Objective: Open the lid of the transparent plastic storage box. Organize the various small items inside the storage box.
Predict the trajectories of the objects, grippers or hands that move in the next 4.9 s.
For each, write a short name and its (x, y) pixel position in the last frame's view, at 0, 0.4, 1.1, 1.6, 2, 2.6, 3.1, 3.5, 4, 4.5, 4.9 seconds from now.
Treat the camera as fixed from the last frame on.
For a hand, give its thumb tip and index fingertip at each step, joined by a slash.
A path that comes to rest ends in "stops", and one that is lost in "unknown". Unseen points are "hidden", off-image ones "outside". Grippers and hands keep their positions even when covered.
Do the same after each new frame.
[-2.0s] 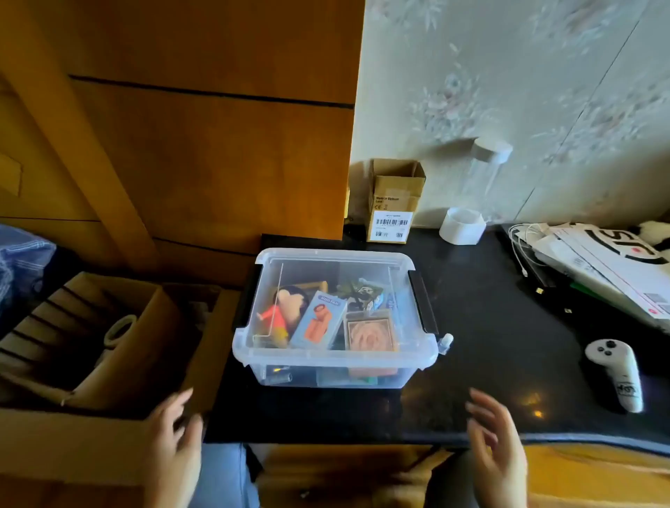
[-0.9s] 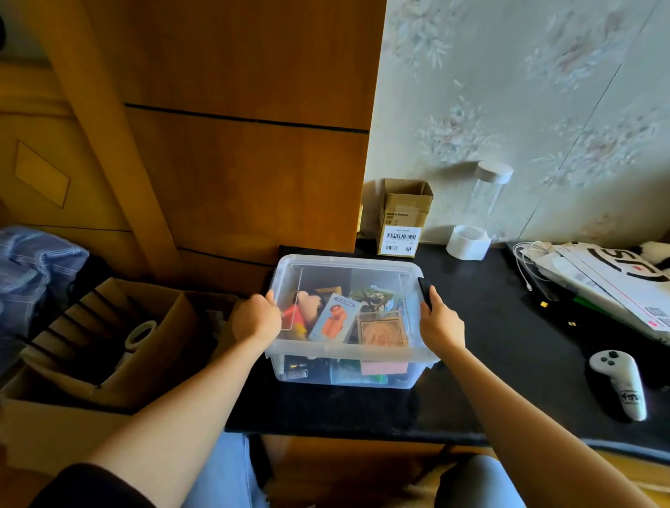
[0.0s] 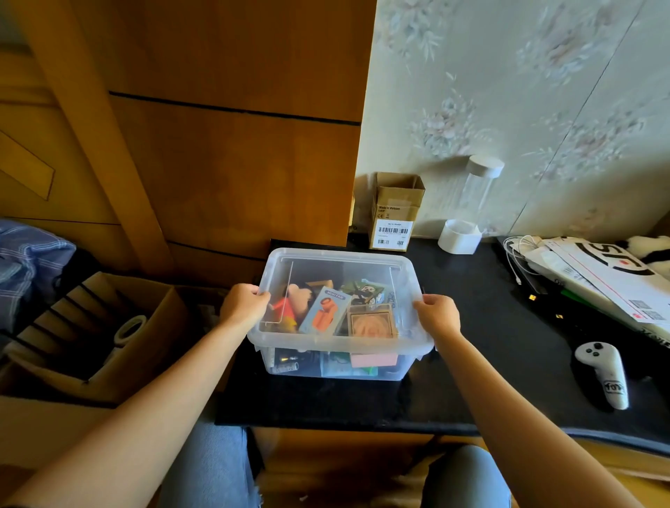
clear plastic box lid: (340, 299) (342, 273) (422, 217) (481, 266) (504, 317) (504, 350) (499, 353) (500, 351) (509, 351) stops
small clear bottle with white cap: (441, 342) (441, 342) (441, 342) (441, 342) (441, 342) (441, 342) (441, 342) (441, 342) (445, 342) (448, 327) (405, 276)
left hand: (262, 295)/(269, 308) (260, 274)/(259, 263) (366, 203)/(392, 218) (468, 275)/(469, 264) (504, 326)/(495, 319) (480, 364)/(473, 364) (459, 385)/(455, 376) (469, 384)/(458, 372) (403, 295)/(415, 300) (345, 281)/(355, 288) (362, 280)/(368, 281)
right hand: (418, 304)/(413, 311) (418, 280)/(422, 273) (477, 255)/(476, 237) (569, 332)/(563, 334) (555, 388)/(567, 403) (565, 419)/(586, 418) (551, 415)/(582, 412) (557, 399)/(575, 393) (444, 339)/(454, 331) (453, 318)/(449, 321) (404, 269)/(402, 276)

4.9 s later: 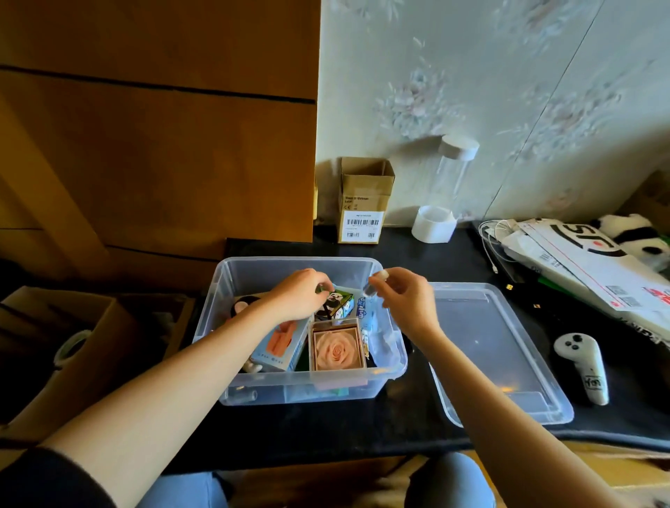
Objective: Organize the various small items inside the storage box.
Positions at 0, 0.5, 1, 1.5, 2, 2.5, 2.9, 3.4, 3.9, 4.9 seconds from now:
small clear bottle with white cap: (375, 283) (373, 282) (381, 278) (376, 280) (376, 281) (372, 284) (368, 287) (370, 285) (372, 285) (357, 286)
light blue wipes packet: (362, 308) (362, 308) (363, 303) (343, 284) (352, 285) (271, 272) (232, 273) (248, 275) stops
green panda puzzle cube: (335, 305) (340, 299) (330, 306) (330, 306) (330, 306) (330, 306) (330, 306) (340, 303) (344, 294) (272, 337)
left hand: (327, 289)/(334, 289) (353, 303)/(355, 283) (356, 308)/(354, 294) (324, 266)/(320, 268) (342, 276)/(348, 255) (250, 250)/(257, 248) (282, 266)/(291, 264) (363, 319)/(339, 295) (366, 311)/(345, 297) (325, 277)/(307, 294)

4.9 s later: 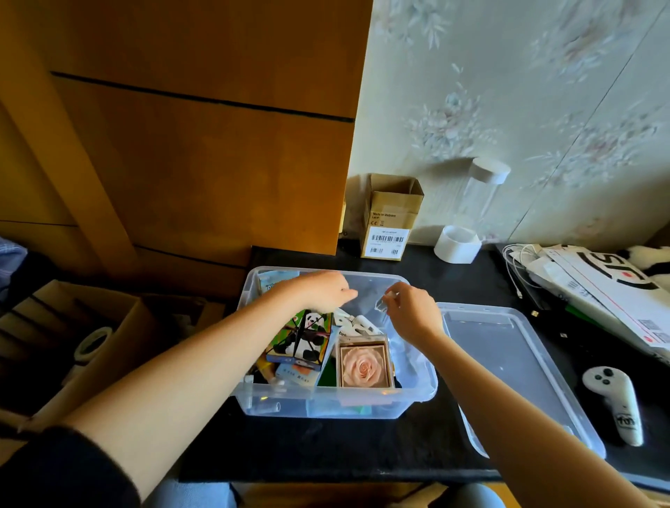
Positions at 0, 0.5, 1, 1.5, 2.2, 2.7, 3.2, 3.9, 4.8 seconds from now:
small clear bottle with white cap: (384, 303) (379, 307) (384, 310) hidden hidden (379, 318) hidden hidden (384, 319)
green panda puzzle cube: (301, 338) (301, 338) (301, 338) (301, 338) (301, 338) (301, 338) (301, 338) (301, 338) (296, 355)
white tube: (347, 325) (353, 336) (373, 338) (364, 299) (339, 323) (339, 321) (339, 315) (322, 313) hidden
left hand: (355, 292)/(337, 308) (364, 328)/(368, 324) (360, 333)/(371, 330) (357, 313)/(369, 300) (323, 315)/(343, 316) (321, 318)/(343, 318) (329, 308)/(335, 316) (296, 299)/(303, 308) (327, 352)/(329, 316)
right hand: (392, 294)/(386, 299) (388, 301)/(382, 301) (398, 297)/(395, 299) (398, 300)/(396, 299) (386, 311)/(380, 306) (386, 297)/(380, 304) (338, 329)/(341, 323) (341, 332)/(356, 343) (349, 329)/(354, 344)

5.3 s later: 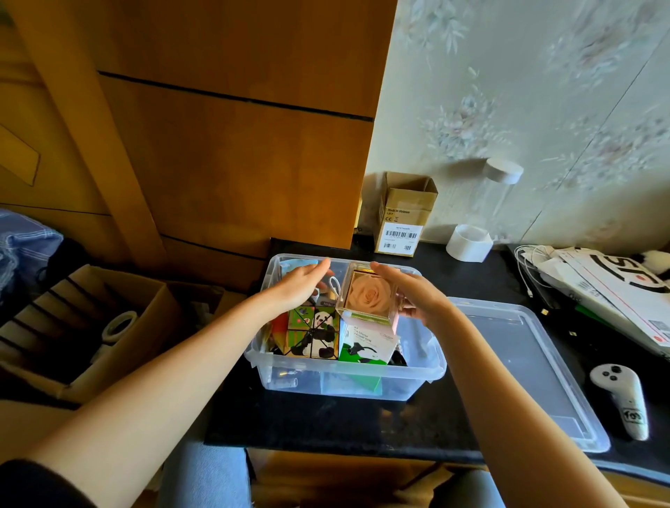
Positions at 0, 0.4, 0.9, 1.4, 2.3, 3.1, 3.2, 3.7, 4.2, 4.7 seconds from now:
clear box with pink rose: (371, 295) (374, 271) (333, 269) (333, 268) (398, 327) (374, 345) stops
white and green Belkin package: (366, 346) (366, 346) (366, 346) (366, 340) (409, 248) (386, 268) (383, 266) (381, 264) (379, 268) (374, 282)
left hand: (329, 259)/(339, 278) (353, 255)/(356, 266) (323, 254)/(324, 259) (323, 252)/(321, 257) (412, 297)/(402, 296) (346, 286)/(352, 298) (343, 293)/(352, 303) (362, 315)/(356, 310) (359, 320)/(347, 322) (358, 324)/(349, 321)
right hand: (372, 264)/(373, 283) (384, 240)/(381, 254) (390, 302)/(391, 310) (367, 334)/(383, 329) (424, 256)/(430, 249) (404, 272)/(403, 259) (401, 273)/(399, 259) (399, 269)/(395, 257) (395, 272)/(392, 260) (389, 284)/(383, 270)

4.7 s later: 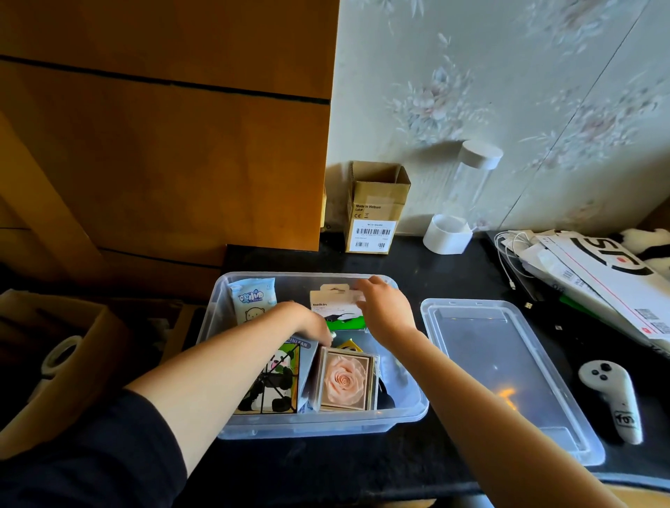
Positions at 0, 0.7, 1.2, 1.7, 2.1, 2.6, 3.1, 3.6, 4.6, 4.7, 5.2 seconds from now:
white and green Belkin package: (338, 308) (341, 310) (333, 309) (333, 299) (325, 307) (333, 309) (328, 307) (330, 307) (331, 309) (331, 308) (322, 306)
yellow tape measure: (351, 346) (351, 346) (351, 346) (351, 346) (351, 346) (351, 346) hidden hidden hidden hidden (338, 322)
left hand: (328, 345)/(320, 338) (324, 323)/(326, 330) (300, 320)/(314, 316) (313, 301)/(329, 291) stops
right hand: (360, 297)/(353, 281) (370, 318)/(355, 321) (343, 333)/(335, 321) (333, 333)/(330, 327) (345, 331)/(346, 313) (364, 317)/(361, 302) (365, 320)/(361, 308) (340, 346)/(350, 350) (334, 331)/(333, 332) (333, 326)/(338, 334) (349, 315)/(348, 308)

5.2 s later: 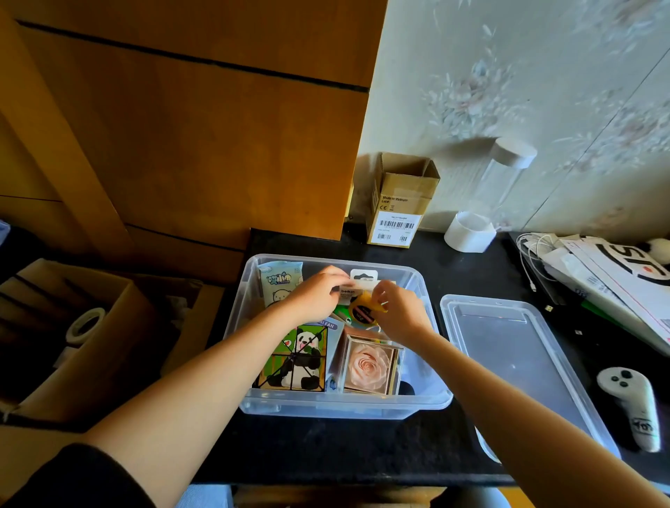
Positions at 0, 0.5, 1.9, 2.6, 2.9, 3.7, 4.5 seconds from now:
clear box with pink rose: (367, 367) (367, 367) (367, 364) (305, 276) (291, 278) (280, 270) (280, 270)
white and green Belkin package: (358, 290) (371, 329) stops
yellow tape measure: (365, 309) (337, 295) (251, 310) (251, 310) (251, 310) hidden hidden
light blue wipes packet: hidden hidden hidden (360, 381) (360, 381) (360, 381) (380, 314)
left hand: (336, 288)/(355, 280) (346, 288)/(347, 281) (331, 282)/(347, 284) (266, 230)/(280, 236) (293, 239)/(289, 219) (364, 293)/(372, 301) (344, 238)/(352, 241)
right hand: (373, 304)/(372, 297) (350, 291)/(355, 280) (355, 356)/(359, 337) (322, 249)/(316, 284) (314, 251)/(305, 304) (392, 345)/(395, 345) (388, 285)/(388, 293)

